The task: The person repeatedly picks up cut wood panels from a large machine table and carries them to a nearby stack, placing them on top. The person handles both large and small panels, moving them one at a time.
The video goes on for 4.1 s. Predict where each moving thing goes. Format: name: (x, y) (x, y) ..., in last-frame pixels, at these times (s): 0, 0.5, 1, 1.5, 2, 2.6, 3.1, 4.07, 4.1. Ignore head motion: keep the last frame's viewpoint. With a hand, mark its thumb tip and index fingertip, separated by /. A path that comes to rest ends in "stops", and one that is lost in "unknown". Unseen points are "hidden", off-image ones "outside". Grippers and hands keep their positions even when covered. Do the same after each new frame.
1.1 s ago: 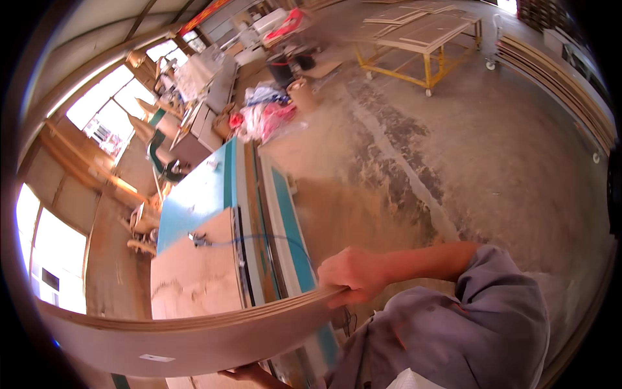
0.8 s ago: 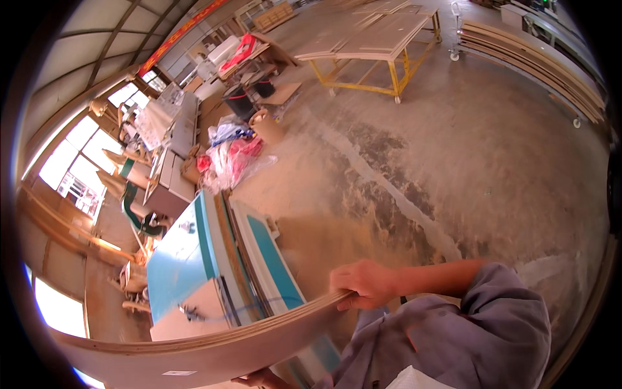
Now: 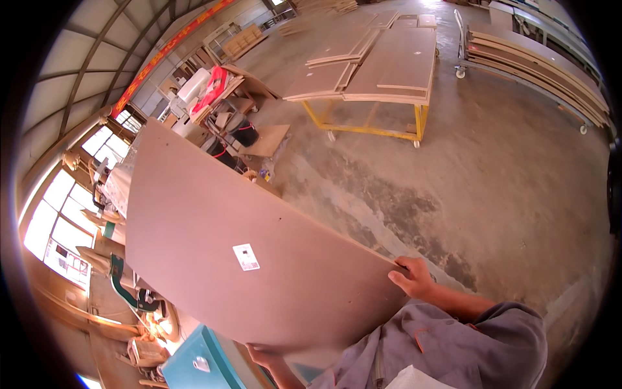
brown cut wood panels with white label: (243, 261) (262, 82) (297, 42) (310, 32) (321, 28) (332, 30) (337, 31) hidden hidden
left hand: (246, 342)/(248, 329) (246, 199)/(253, 196) (273, 114)/(278, 117) (292, 80)/(296, 84) (311, 50)/(308, 52) (327, 62)/(327, 59) (347, 110)/(355, 113) (489, 239)/(496, 244) (492, 237)/(498, 241)
right hand: (392, 273)/(393, 266) (358, 137)/(361, 137) (357, 94)/(360, 98) (355, 66)/(357, 71) (353, 48)/(359, 51) (351, 99)/(359, 101) (358, 158)/(363, 166) (373, 254)/(373, 251) (379, 258)/(378, 256)

